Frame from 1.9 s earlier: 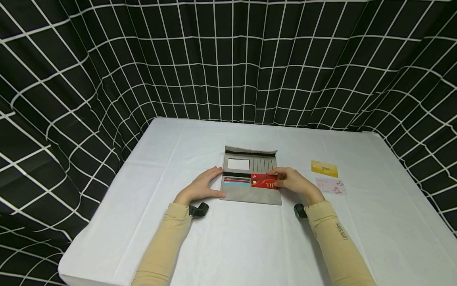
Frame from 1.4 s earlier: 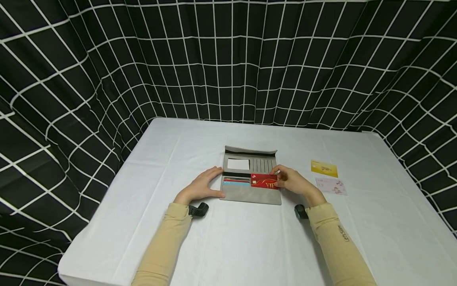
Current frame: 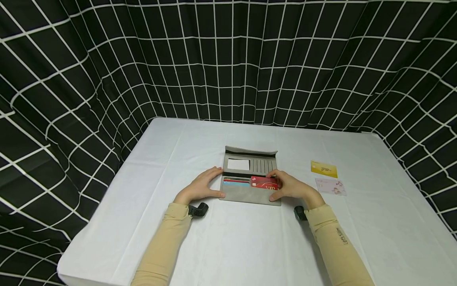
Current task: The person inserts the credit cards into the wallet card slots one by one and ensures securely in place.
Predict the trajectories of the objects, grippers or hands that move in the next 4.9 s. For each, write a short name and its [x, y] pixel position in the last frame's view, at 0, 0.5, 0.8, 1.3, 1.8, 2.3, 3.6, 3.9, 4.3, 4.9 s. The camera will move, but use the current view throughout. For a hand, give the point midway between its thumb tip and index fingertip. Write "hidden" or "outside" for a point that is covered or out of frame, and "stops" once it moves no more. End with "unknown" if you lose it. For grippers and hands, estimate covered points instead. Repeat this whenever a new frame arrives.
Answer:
right hand: [272, 187] [273, 190] [273, 191] [273, 192] [274, 192] [275, 191] [304, 180] [318, 179] [334, 182] [345, 183]

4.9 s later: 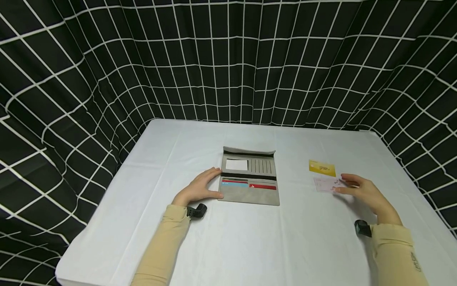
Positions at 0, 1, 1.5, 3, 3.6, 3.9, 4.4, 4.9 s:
pink patterned card: [328, 185] [330, 184] [331, 185] [331, 184] [326, 182] [322, 179] [307, 172] [284, 173]
right hand: [343, 182] [341, 185] [341, 186] [343, 184] [342, 180] [340, 178] [324, 174] [301, 174]

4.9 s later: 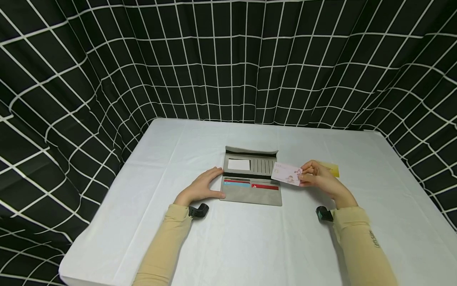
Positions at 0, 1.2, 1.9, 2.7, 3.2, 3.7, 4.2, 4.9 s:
pink patterned card: [287, 174] [264, 176] stops
right hand: [304, 174] [280, 174] [281, 175] [280, 175] [279, 175] stops

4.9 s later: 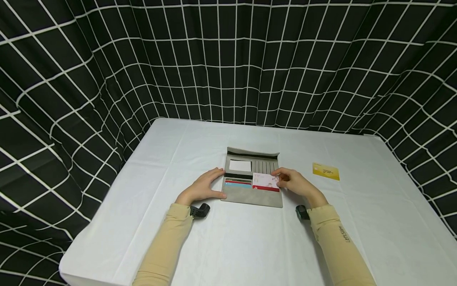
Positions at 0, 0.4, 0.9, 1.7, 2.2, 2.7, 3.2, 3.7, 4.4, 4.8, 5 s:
right hand: [279, 180] [276, 180] [274, 185] [274, 188] stops

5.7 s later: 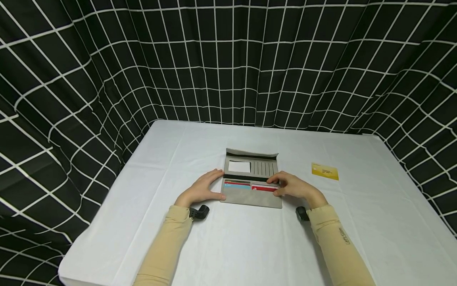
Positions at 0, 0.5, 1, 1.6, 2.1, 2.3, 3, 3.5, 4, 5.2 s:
right hand: [274, 188] [285, 184] [307, 177] [325, 173] [334, 170] [337, 169] [339, 172] [338, 172] stops

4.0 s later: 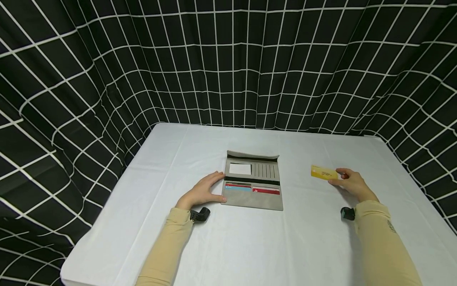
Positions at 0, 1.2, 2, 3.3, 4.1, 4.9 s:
yellow card: [324, 173] [321, 173] [307, 167] [267, 172] [261, 177] [263, 179]
right hand: [337, 175] [337, 172] [324, 164] [283, 169] [276, 173] [279, 176]

